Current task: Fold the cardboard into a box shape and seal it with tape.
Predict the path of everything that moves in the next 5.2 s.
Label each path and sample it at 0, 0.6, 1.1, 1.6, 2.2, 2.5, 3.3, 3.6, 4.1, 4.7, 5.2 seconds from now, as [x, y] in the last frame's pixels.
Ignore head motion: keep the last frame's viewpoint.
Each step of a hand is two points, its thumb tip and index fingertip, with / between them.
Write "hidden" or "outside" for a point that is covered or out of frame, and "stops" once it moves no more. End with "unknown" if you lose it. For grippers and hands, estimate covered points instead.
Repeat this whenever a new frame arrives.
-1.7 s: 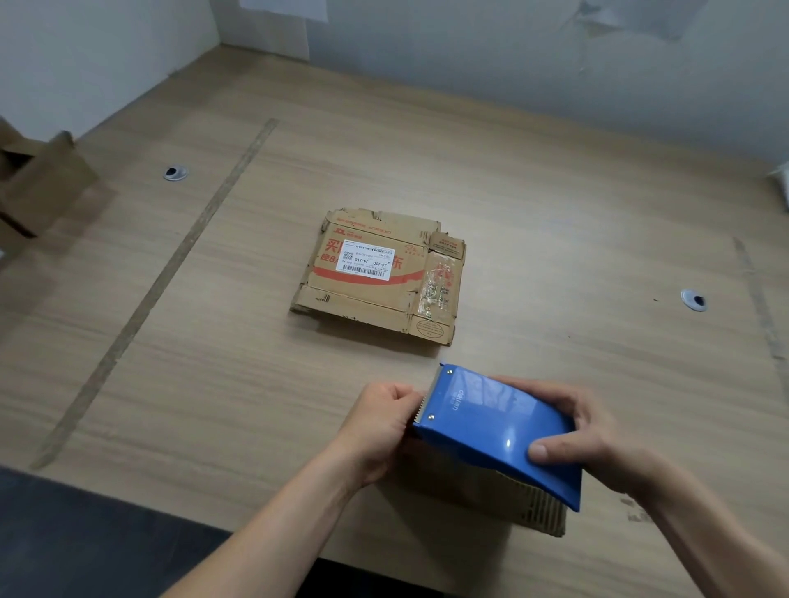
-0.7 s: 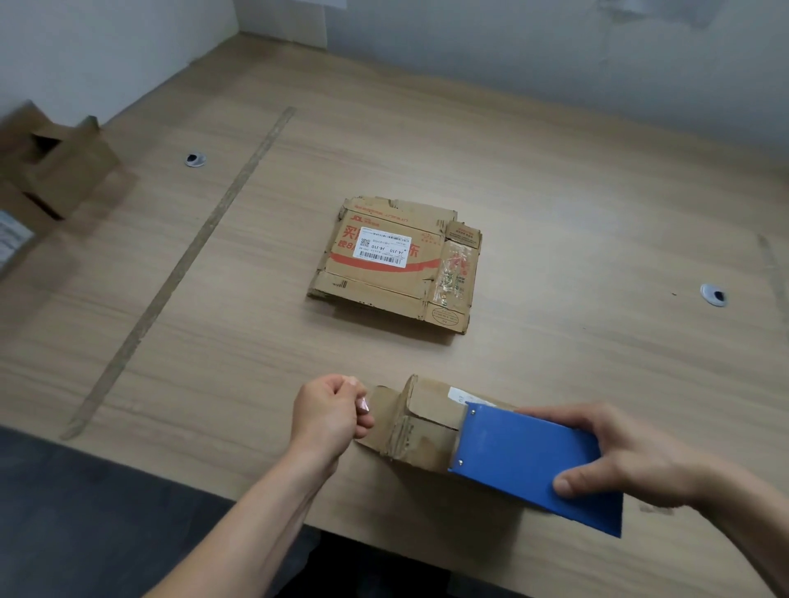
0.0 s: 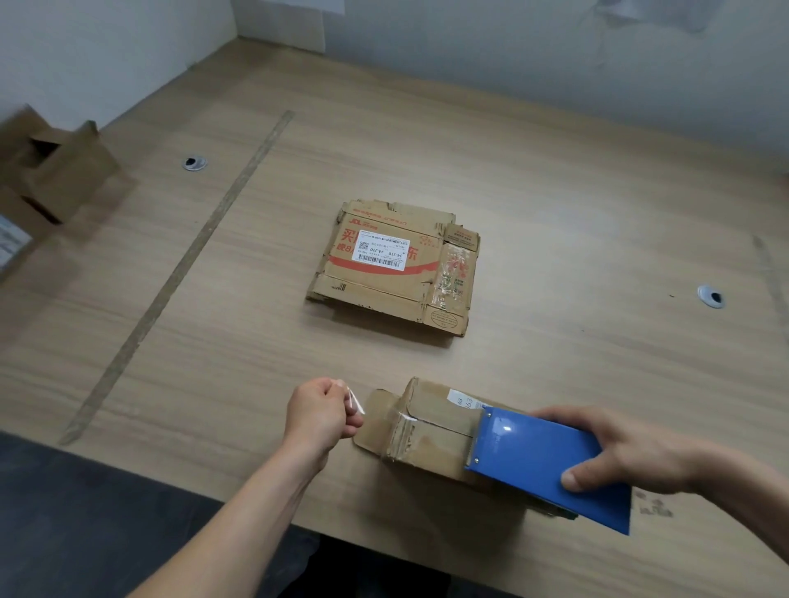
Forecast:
blue tape dispenser: [549, 465] [546, 463] [545, 464] [546, 466] [565, 467] [691, 503] [659, 502] [650, 508] [683, 483] [682, 466] [713, 438]
plain brown cardboard box: [456, 450] [456, 450] [456, 450] [463, 444] [476, 449] [494, 449] [487, 447] [486, 447] [484, 442] [472, 435] [489, 461]
left hand: [334, 388]/[348, 403] [338, 390]/[351, 405] [375, 393]/[371, 407] [390, 408]/[376, 400] [464, 484]/[449, 410] [448, 491]/[449, 407] [444, 496]/[448, 407] [451, 492]/[449, 408] [492, 494]/[481, 394] [506, 483]/[538, 413] [521, 398]/[516, 365]
right hand: [566, 488]/[525, 429] [550, 493]/[517, 431] [551, 491]/[518, 431] [545, 488]/[516, 426] [573, 494]/[539, 438] [711, 540]/[643, 470] [652, 523]/[643, 490] [641, 527]/[636, 499] [671, 499]/[666, 463] [666, 480]/[662, 433] [716, 467]/[676, 414]

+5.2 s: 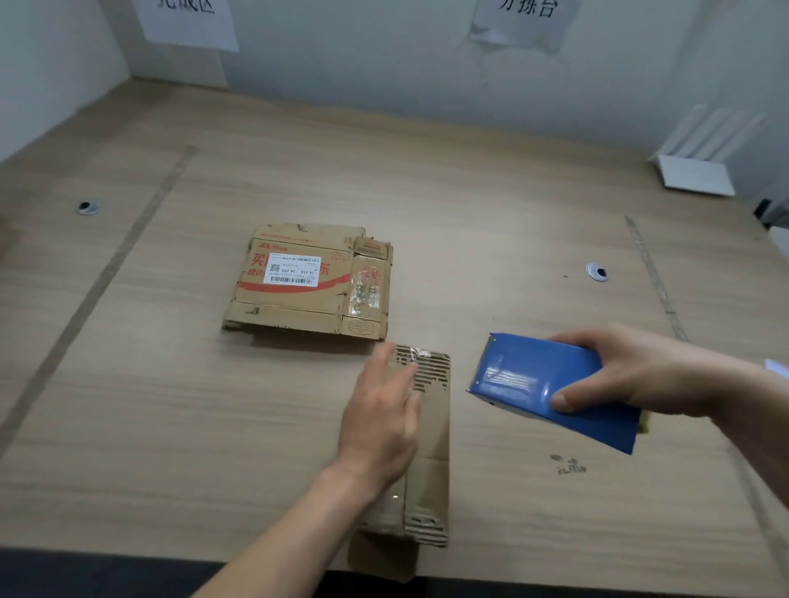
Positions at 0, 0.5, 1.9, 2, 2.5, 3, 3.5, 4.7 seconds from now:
blue tape dispenser: [555, 387] [489, 371] [529, 388] [523, 392] [514, 396] [512, 398] [550, 401] [554, 377]
plain brown cardboard box: [409, 454] [409, 456] [409, 456] [409, 456] [409, 456] [406, 455] [408, 456] [428, 410]
left hand: [417, 386]/[413, 357] [432, 367]/[445, 367] [366, 368]/[372, 376] [366, 373]/[374, 384] [372, 371]/[375, 390] [460, 481]/[434, 385] [457, 484]/[434, 383] [454, 378]/[437, 337]
right hand: [555, 410]/[531, 373] [498, 389]/[461, 354] [537, 408]/[496, 374] [529, 411]/[491, 379] [519, 415]/[483, 384] [518, 416]/[482, 386] [556, 422]/[520, 393] [557, 394]/[527, 360]

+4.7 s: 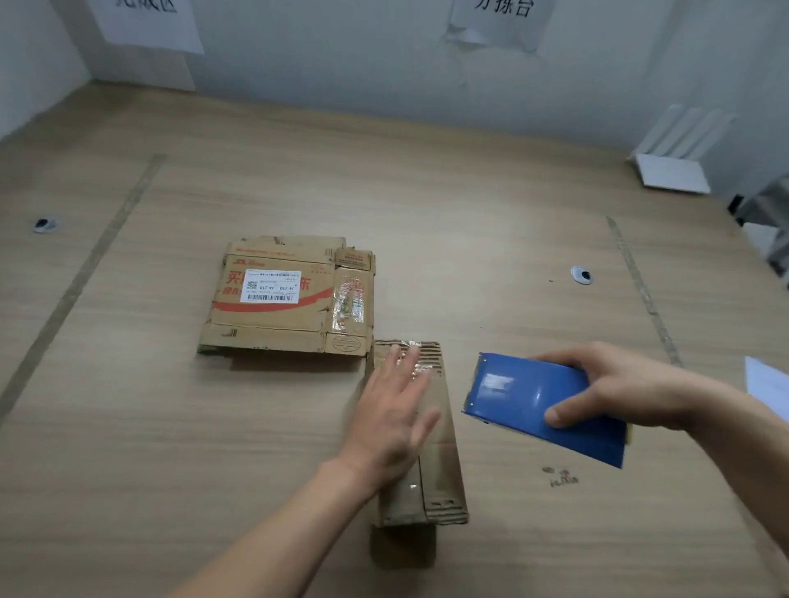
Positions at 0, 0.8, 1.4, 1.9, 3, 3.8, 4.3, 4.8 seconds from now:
blue tape dispenser: [546, 404] [536, 439] [527, 435] [550, 454] [527, 465] [507, 461] [508, 463] [523, 467]
plain brown cardboard box: [417, 438] [417, 436] [417, 436] [417, 436] [417, 436] [414, 447] [426, 457] [414, 445]
left hand: [443, 403]/[423, 357] [450, 399]/[477, 412] [445, 415]/[457, 424] [348, 442]/[361, 452] [353, 470]/[368, 497] [357, 444]/[367, 463] [459, 505]/[425, 418] [449, 509]/[442, 434]
right hand: [550, 424]/[517, 384] [561, 461]/[493, 405] [551, 456]/[485, 400] [573, 479]/[508, 423] [532, 484]/[491, 450] [502, 476]/[472, 448] [508, 479]/[474, 450] [526, 482]/[487, 448]

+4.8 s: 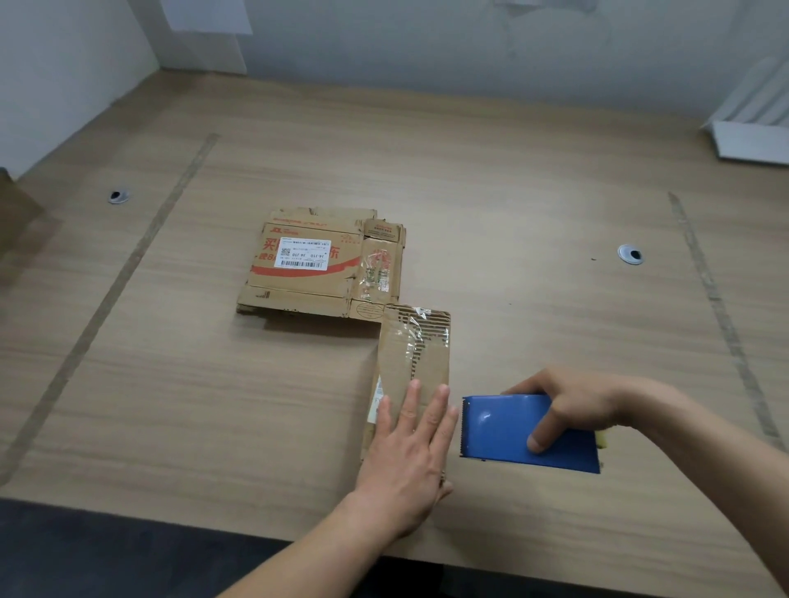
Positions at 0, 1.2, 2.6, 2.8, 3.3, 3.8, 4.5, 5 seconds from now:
blue tape dispenser: [530, 433] [521, 439] [554, 460] stops
plain brown cardboard box: [411, 392] [397, 385] [403, 379] [403, 378] [390, 379] [393, 380] [390, 389] [388, 370]
left hand: [455, 470]/[451, 396] [451, 465]/[455, 398] [449, 463]/[467, 408] [453, 494]/[456, 410] [410, 478]/[424, 430] [413, 480]/[422, 426] [401, 464]/[416, 459] [368, 299]/[396, 335]
right hand: [532, 447]/[497, 414] [510, 454]/[512, 429] [546, 456]/[565, 436] [565, 432]/[587, 441] [389, 375]/[412, 290] [404, 338]/[436, 286] [411, 382]/[464, 318] [482, 311]/[439, 338]

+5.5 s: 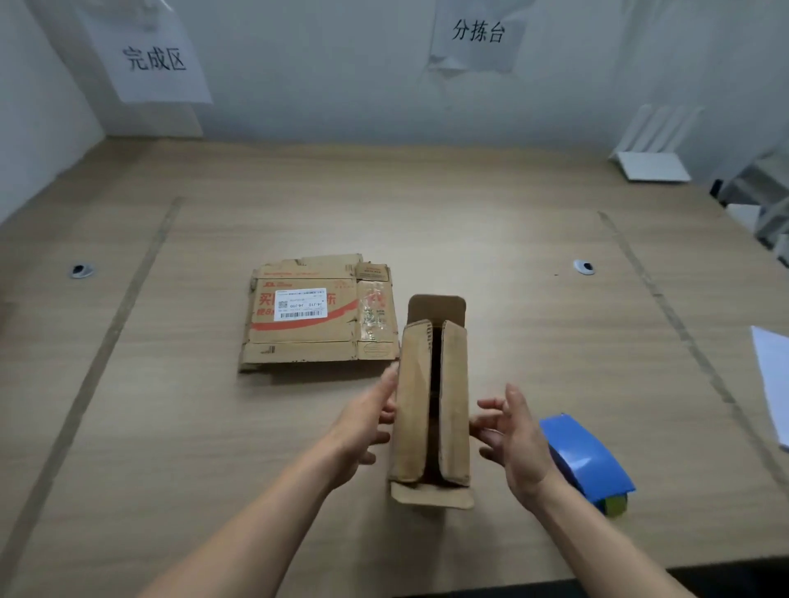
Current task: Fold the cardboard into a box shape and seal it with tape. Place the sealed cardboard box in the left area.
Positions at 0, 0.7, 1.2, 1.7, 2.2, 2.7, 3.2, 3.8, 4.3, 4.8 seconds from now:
plain brown cardboard box: [433, 403] [426, 418] [394, 441] [376, 452] [371, 456] [351, 430] [170, 364] outside [0, 308] outside
left hand: [401, 367]/[407, 409] [385, 447]/[406, 436] [322, 423]/[342, 439] [324, 416]/[326, 434] [336, 411]/[331, 419] [326, 439]/[283, 373] [18, 389]/[38, 412] outside outside outside
right hand: [502, 376]/[474, 407] [437, 401]/[443, 385] [406, 423]/[400, 426] [381, 444]/[377, 440] [390, 442]/[386, 443] [368, 411]/[361, 411] [163, 347]/[159, 341] outside outside [81, 292]/[122, 281]

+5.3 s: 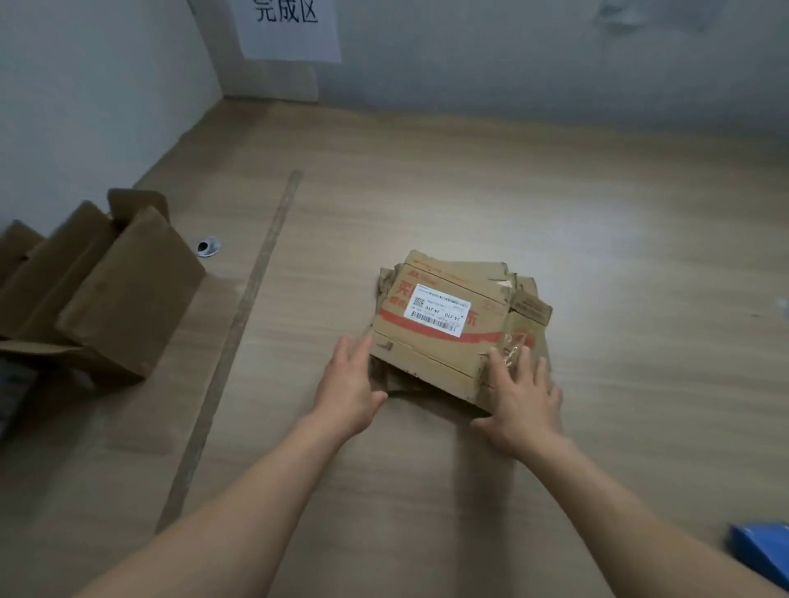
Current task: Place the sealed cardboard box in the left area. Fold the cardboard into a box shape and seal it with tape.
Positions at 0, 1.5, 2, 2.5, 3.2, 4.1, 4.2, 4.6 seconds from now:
cardboard box with red print and shipping label: [454, 330] [582, 472] [616, 493] [583, 475] [576, 474] [574, 469] [575, 468] [581, 471]
left hand: [386, 392]/[368, 333] [535, 453]/[504, 460] [561, 473]/[565, 484] [583, 510]/[547, 482] [555, 472]/[518, 369] [536, 446]/[524, 426] [534, 446]/[523, 427] [566, 483]/[554, 454]
right hand: [469, 417]/[496, 343] [719, 533]/[696, 519] [723, 529]/[769, 546] [688, 541]/[721, 530] [682, 538]/[653, 508] [665, 465]/[650, 464] stops

